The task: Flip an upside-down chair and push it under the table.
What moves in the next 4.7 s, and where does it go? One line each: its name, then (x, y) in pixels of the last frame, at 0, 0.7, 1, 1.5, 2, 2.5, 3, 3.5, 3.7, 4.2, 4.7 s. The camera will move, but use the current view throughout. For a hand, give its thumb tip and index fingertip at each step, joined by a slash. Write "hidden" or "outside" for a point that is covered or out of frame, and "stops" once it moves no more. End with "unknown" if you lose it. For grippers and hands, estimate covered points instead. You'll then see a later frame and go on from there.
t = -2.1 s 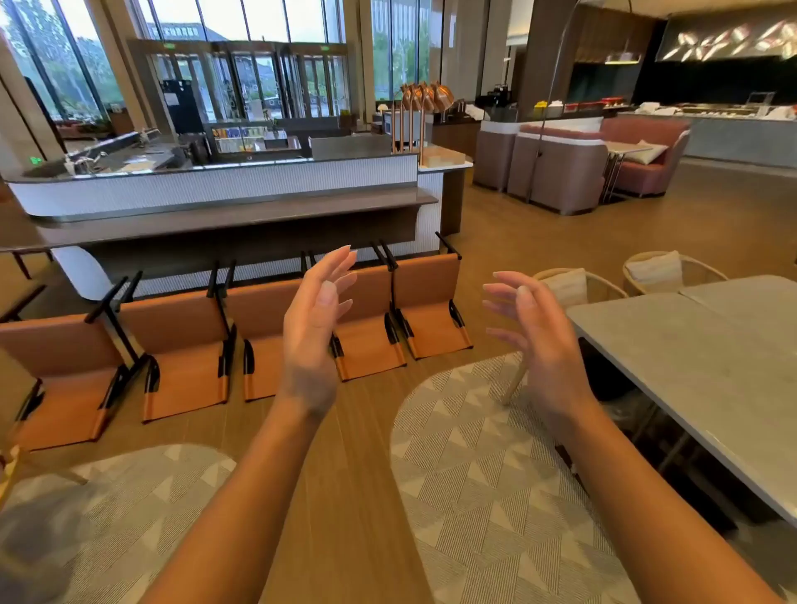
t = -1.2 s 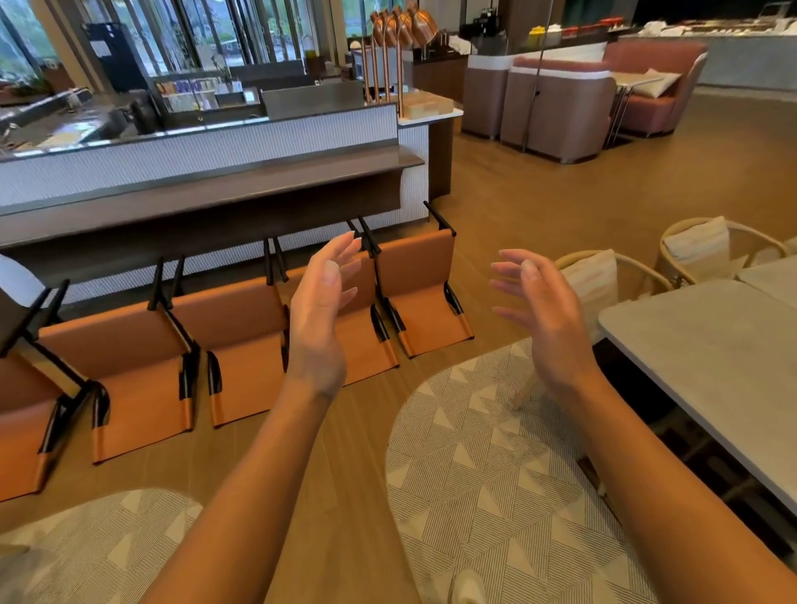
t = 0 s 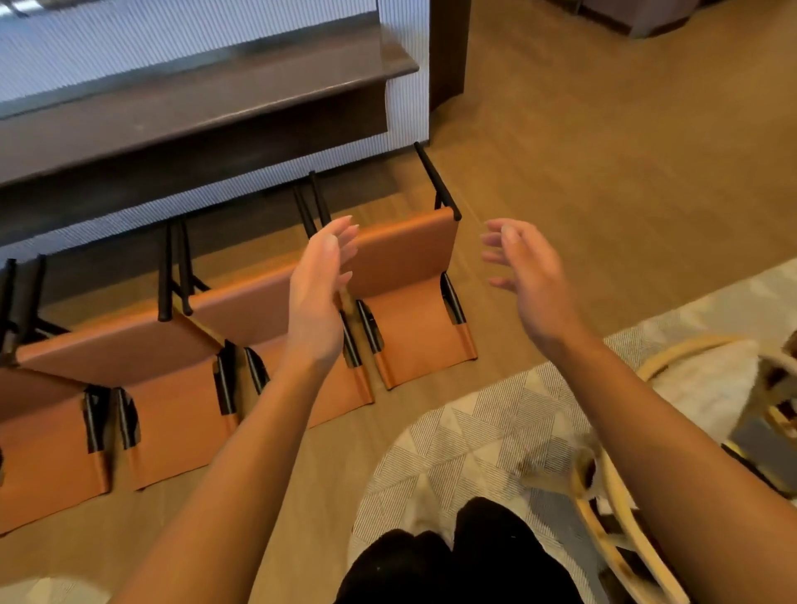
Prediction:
left hand: (327, 238)/(348, 218) (370, 189)/(374, 194) (371, 245)/(378, 244) (384, 321)/(391, 327) (374, 343)/(382, 351) (373, 350)/(378, 356) (377, 352)/(381, 356) (376, 342)/(382, 348) (372, 324)/(378, 334) (353, 270)/(359, 286) (346, 241)/(350, 255)
right hand: (509, 228)/(484, 222) (472, 174)/(462, 181) (461, 224)/(456, 230) (455, 300)/(452, 305) (465, 316)/(469, 320) (462, 320)/(465, 324) (460, 322)/(462, 324) (462, 310)/(465, 315) (461, 293)/(464, 298) (451, 237)/(457, 247) (443, 207)/(449, 218)

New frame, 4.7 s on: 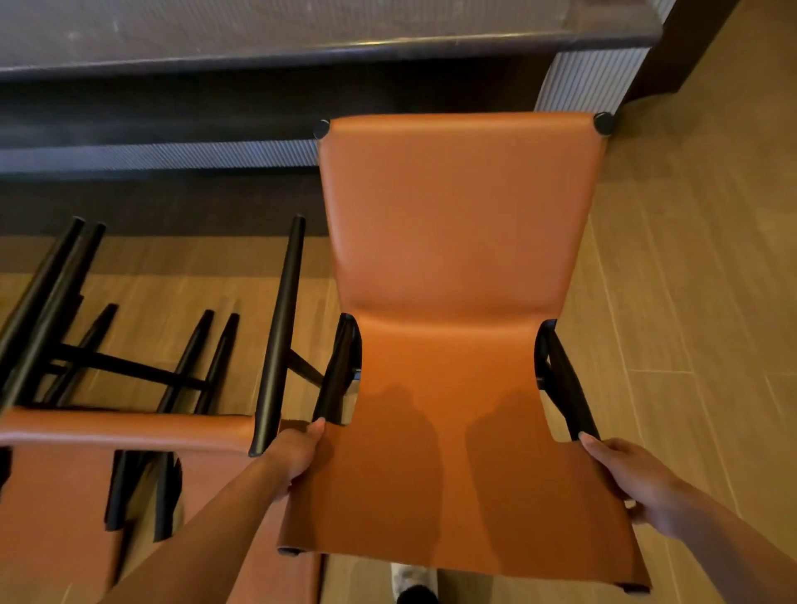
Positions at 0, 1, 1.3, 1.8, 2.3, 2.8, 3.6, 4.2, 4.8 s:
left hand: (324, 415)/(325, 441) (339, 171)/(327, 201) (345, 126)/(335, 153) (352, 103)/(340, 131) (356, 38)/(359, 40) (340, 64)/(354, 63) (340, 65)/(350, 65) (338, 62)/(346, 62) (298, 38)/outside
right hand: (580, 434)/(582, 456) (580, 172)/(584, 205) (573, 135)/(576, 161) (563, 114)/(564, 139) outside (610, 59)/(587, 59) (611, 64)/(589, 64) (599, 80)/(583, 67) outside

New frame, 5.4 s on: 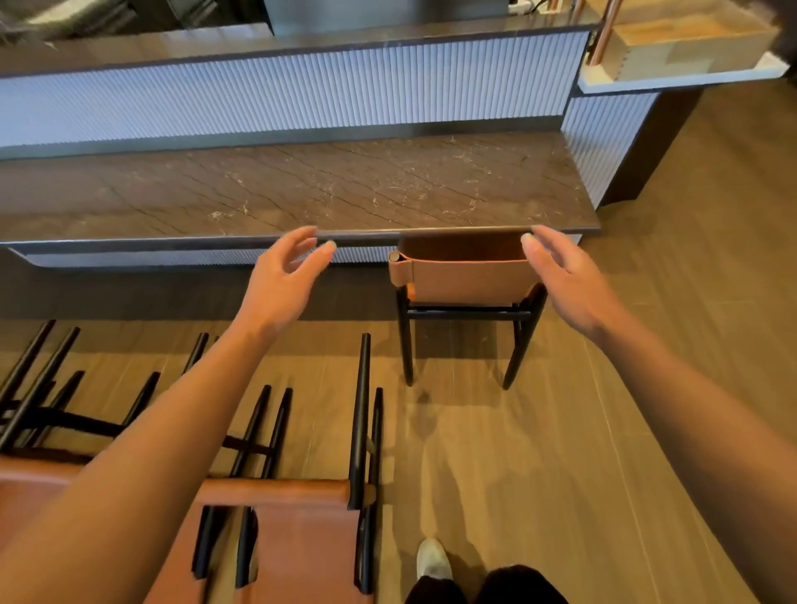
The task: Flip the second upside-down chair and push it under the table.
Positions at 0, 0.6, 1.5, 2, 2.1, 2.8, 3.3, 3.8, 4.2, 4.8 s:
left hand: (331, 244)/(317, 224) (64, 577)/(121, 458) outside outside outside outside (211, 602)/(220, 602) (239, 580)/(235, 576) (245, 585)/(244, 593) (216, 577)/(218, 582)
right hand: (526, 235)/(531, 224) (531, 575)/(508, 441) unknown

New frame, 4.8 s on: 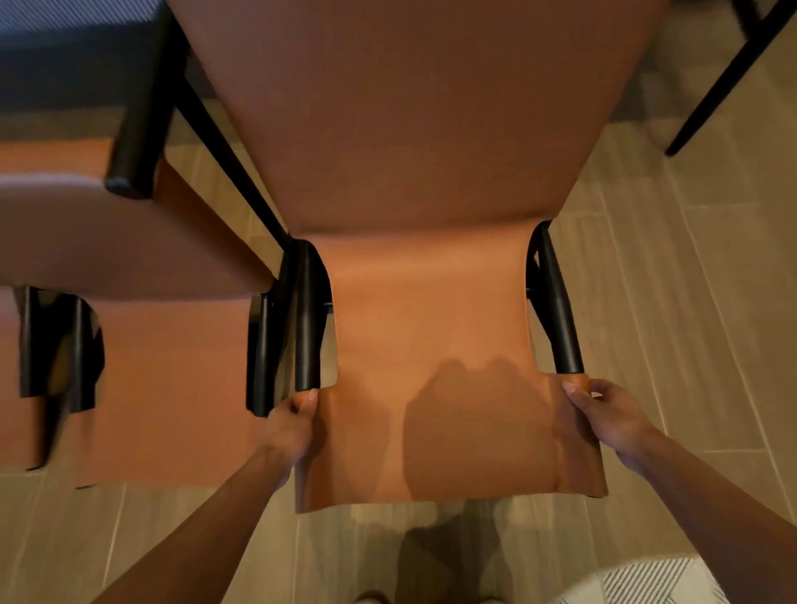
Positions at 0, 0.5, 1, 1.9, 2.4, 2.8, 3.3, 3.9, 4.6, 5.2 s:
left hand: (310, 388)/(313, 400) (263, 287)/(252, 298) (198, 86)/(212, 90) outside outside outside outside outside outside outside
right hand: (565, 381)/(570, 387) (630, 237)/(625, 250) (665, 23)/(653, 72) outside outside outside outside outside outside outside

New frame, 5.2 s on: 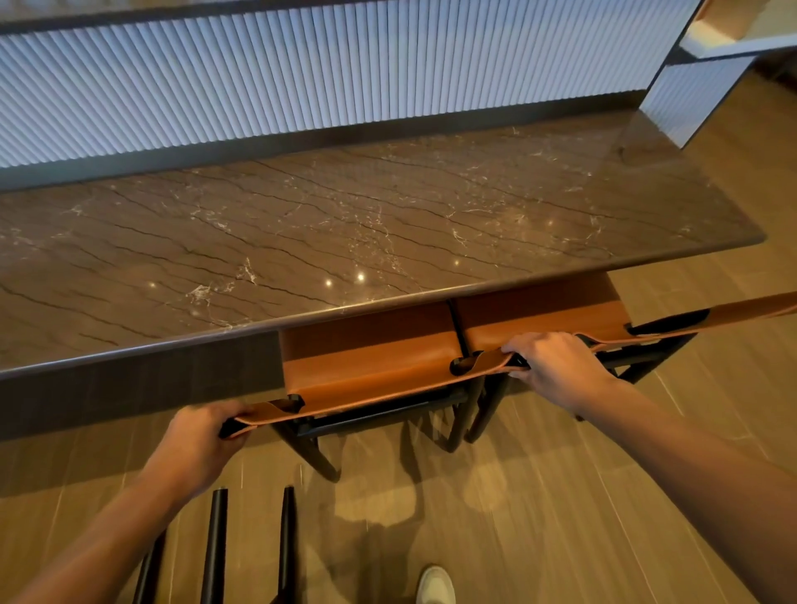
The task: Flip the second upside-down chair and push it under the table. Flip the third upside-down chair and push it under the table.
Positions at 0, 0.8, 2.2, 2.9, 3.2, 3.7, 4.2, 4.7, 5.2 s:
left hand: (249, 439)/(265, 415) (260, 443)/(274, 416) (264, 433)/(272, 427) (305, 440)/(276, 365) (275, 430)/(232, 333) unknown
right hand: (506, 369)/(498, 343) (513, 369)/(505, 338) (513, 371)/(507, 348) (491, 386)/(494, 315) (462, 391)/(474, 303) unknown

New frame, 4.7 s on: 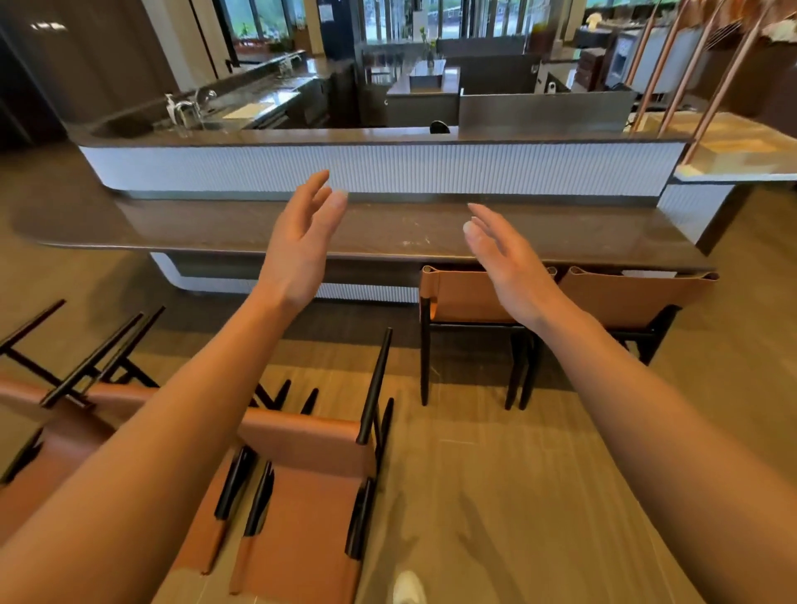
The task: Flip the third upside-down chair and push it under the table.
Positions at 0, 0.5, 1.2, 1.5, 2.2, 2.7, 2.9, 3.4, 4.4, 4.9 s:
orange leather chair with black legs: (314, 471) (314, 471) (314, 471) (314, 471) (314, 471) (314, 471) (314, 471) (314, 471) (314, 471) (315, 404)
left hand: (339, 192)/(326, 168) outside/(16, 296) outside outside (36, 477)/(73, 467) (137, 469)/(154, 467) (189, 488)/(200, 494) (241, 539)/(239, 544) (241, 542)/(239, 542) (217, 463)/(214, 452)
right hand: (467, 226)/(469, 202) (234, 368)/(272, 315) outside/(51, 586) outside/(88, 583) (131, 494)/(151, 485) (210, 487)/(218, 483) (266, 502)/(280, 504) (335, 553)/(342, 563) (341, 561)/(350, 565) (335, 480)/(348, 477)

